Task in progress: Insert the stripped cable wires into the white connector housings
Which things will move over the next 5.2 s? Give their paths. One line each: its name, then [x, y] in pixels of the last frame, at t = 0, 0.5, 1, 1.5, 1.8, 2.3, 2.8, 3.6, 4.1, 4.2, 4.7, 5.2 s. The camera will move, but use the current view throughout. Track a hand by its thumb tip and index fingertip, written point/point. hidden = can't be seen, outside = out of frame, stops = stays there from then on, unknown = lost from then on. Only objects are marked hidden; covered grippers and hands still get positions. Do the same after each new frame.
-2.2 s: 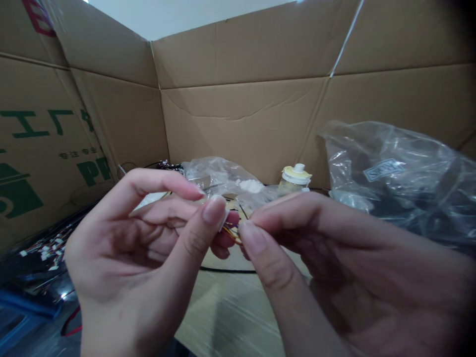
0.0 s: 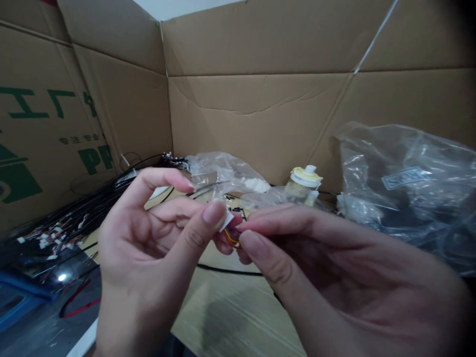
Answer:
black cable with white connector: [231, 232] [172, 278] [169, 270] [173, 267] [174, 258] [167, 251] hidden hidden hidden hidden hidden hidden
left hand: [226, 200]/[199, 189] [154, 284]/[113, 274] [160, 272]/[138, 255] [162, 268]/[150, 256] [163, 262]/[153, 248] [178, 249]/[176, 226] [212, 273]/[208, 219] unknown
right hand: [241, 227]/[239, 230] [150, 270]/[155, 267] [159, 271]/[161, 262] [157, 262]/[165, 250] [161, 238]/[171, 236] [179, 222]/[184, 224] unknown

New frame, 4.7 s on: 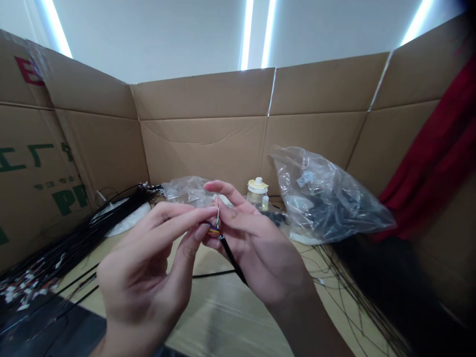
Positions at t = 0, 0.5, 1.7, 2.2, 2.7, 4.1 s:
black cable with white connector: hidden hidden [202, 262] [164, 245] stops
water bottle with yellow and white lid: [257, 192] [257, 192] [257, 192] [257, 194] [263, 183] outside
left hand: [222, 225]/[216, 205] [211, 224]/[207, 202] unknown
right hand: [212, 200]/[208, 186] [194, 206]/[205, 211] [186, 226]/[190, 223] [238, 171]/[242, 166] [248, 164]/[256, 160] unknown

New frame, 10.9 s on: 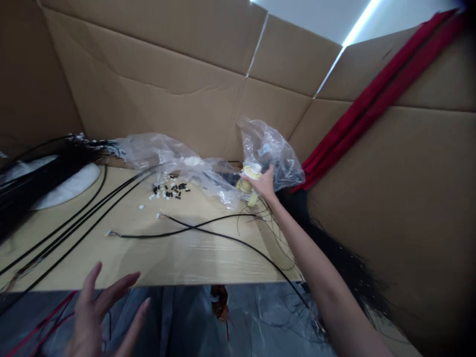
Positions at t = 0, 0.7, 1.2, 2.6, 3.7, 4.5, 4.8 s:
black cable with white connector: [245, 244] [236, 246] [153, 262] [163, 263] [166, 262] [151, 244] [161, 268]
right hand: [253, 168]/[260, 163] [160, 230]/[162, 225] [126, 257]/[123, 256] [108, 228]/[117, 233] [110, 237]/[117, 239] [114, 235]/[134, 245] [113, 251]/[142, 252]

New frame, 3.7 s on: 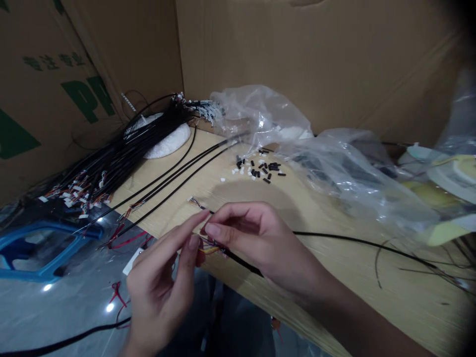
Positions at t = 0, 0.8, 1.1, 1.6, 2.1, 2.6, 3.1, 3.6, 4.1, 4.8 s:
black cable with white connector: [242, 262] [228, 231] [234, 263] [240, 278] [278, 288] [222, 248] [265, 284] [219, 240] [212, 240] [241, 250]
left hand: [195, 236]/[205, 213] [209, 227]/[212, 229] [209, 249]/[215, 252] [201, 252]/[188, 233] [204, 248]/[196, 233] [205, 252]/[212, 253] [213, 251]/[215, 269] [209, 239]/[211, 265] [205, 236]/[207, 264] [210, 225]/[208, 242]
right hand: [196, 230]/[205, 235] [201, 227]/[224, 251] [197, 248]/[230, 263] [189, 254]/[220, 264] [199, 240]/[224, 261] [202, 230]/[223, 255] [195, 249]/[228, 267] [209, 226]/[227, 257] [209, 231]/[226, 258] [217, 211]/[220, 235]

